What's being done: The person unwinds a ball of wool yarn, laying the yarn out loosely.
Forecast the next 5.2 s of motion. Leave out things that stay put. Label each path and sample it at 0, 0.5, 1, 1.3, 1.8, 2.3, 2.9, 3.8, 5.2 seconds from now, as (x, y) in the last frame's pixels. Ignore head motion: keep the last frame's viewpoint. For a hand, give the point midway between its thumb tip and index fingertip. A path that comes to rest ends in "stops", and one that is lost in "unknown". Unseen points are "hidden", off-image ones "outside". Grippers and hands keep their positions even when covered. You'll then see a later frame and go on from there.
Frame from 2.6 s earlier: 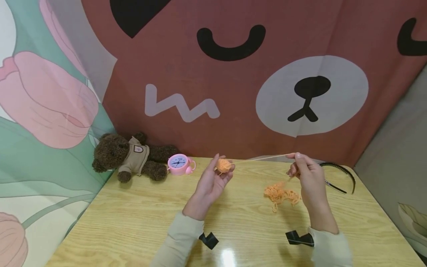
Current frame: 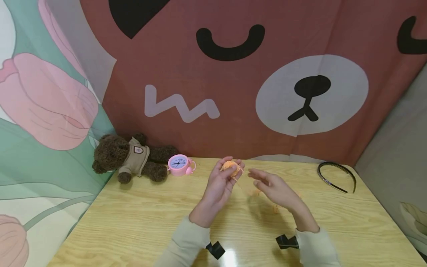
orange yarn ball: (230, 167) (228, 166) (228, 168) (230, 171) (229, 168) (219, 163) (216, 162) (223, 166) (231, 171)
left hand: (235, 161) (232, 160) (224, 158) (229, 161) (230, 160) (220, 156) (216, 156) (225, 159) (236, 163)
right hand: (253, 175) (262, 172) (275, 164) (276, 163) (284, 159) (329, 152) (363, 159) (306, 163) (303, 156)

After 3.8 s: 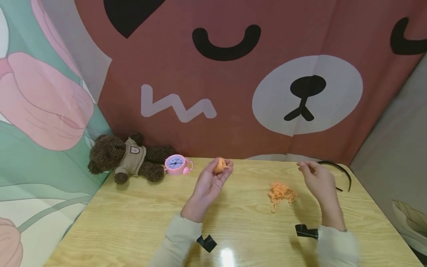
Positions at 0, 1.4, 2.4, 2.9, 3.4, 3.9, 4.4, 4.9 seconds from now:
orange yarn ball: (220, 165) (228, 171) (218, 165) (223, 168) (229, 169) (224, 168) (215, 164) (218, 165)
left hand: (222, 159) (232, 163) (220, 157) (226, 160) (231, 161) (228, 159) (219, 156) (220, 157)
right hand: (301, 162) (299, 155) (320, 159) (291, 167) (245, 174) (267, 166) (339, 157) (311, 160)

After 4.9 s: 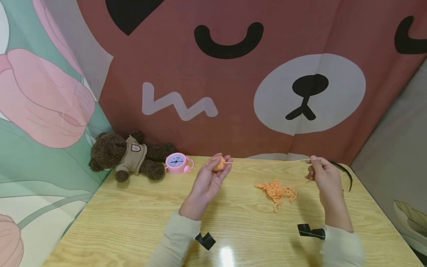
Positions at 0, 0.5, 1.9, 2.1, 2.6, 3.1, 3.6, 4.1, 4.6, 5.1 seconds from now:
orange yarn ball: (220, 164) (219, 164) (224, 166) (220, 164) (214, 162) (221, 165) (229, 170) (232, 171) (227, 167) (217, 163)
left hand: (222, 155) (222, 156) (228, 157) (223, 155) (217, 153) (223, 156) (233, 160) (236, 161) (229, 157) (219, 154)
right hand: (312, 159) (304, 163) (294, 153) (321, 152) (345, 154) (300, 163) (255, 172) (240, 180) (256, 170) (298, 156)

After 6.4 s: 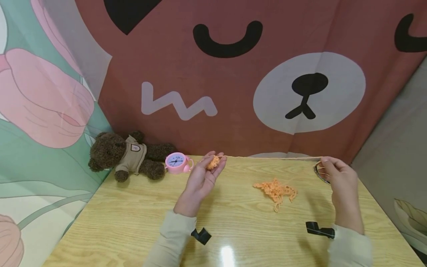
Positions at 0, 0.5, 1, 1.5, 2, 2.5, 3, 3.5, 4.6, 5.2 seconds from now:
orange yarn ball: (213, 162) (214, 162) (219, 165) (230, 171) (232, 172) (222, 165) (222, 167) (220, 162) (209, 168) (212, 168)
left hand: (215, 153) (216, 154) (220, 156) (234, 161) (238, 162) (224, 156) (224, 156) (221, 156) (213, 153) (215, 155)
right hand: (324, 158) (310, 160) (292, 162) (270, 163) (254, 171) (284, 158) (307, 153) (315, 152) (339, 154) (372, 162)

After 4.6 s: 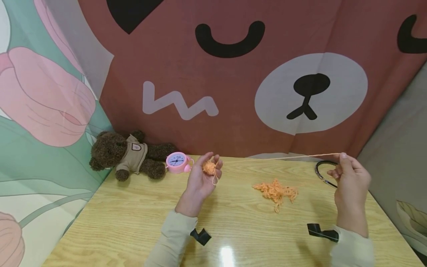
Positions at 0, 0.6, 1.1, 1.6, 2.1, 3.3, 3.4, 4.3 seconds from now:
orange yarn ball: (209, 168) (213, 168) (221, 171) (233, 179) (233, 172) (222, 159) (221, 158) (216, 166)
left hand: (214, 153) (216, 155) (225, 158) (241, 167) (240, 166) (222, 157) stops
right hand: (341, 154) (374, 164) (302, 163) (240, 182) (265, 165) (299, 153) (302, 153) (345, 152)

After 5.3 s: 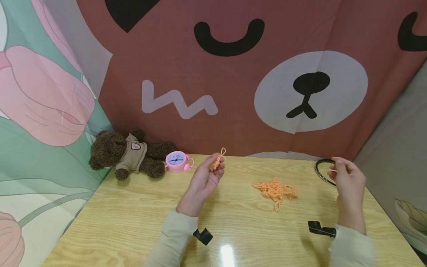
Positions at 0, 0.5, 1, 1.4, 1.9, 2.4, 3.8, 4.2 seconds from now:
orange yarn ball: (216, 163) (229, 168) (230, 170) (224, 165) (217, 163) (217, 161) (198, 150) (213, 158)
left hand: (219, 154) (236, 160) (239, 163) (231, 158) (222, 153) (215, 152) (195, 150) (212, 153)
right hand: (336, 158) (269, 159) (259, 168) (299, 152) (325, 150) (331, 150) (387, 164) (329, 160)

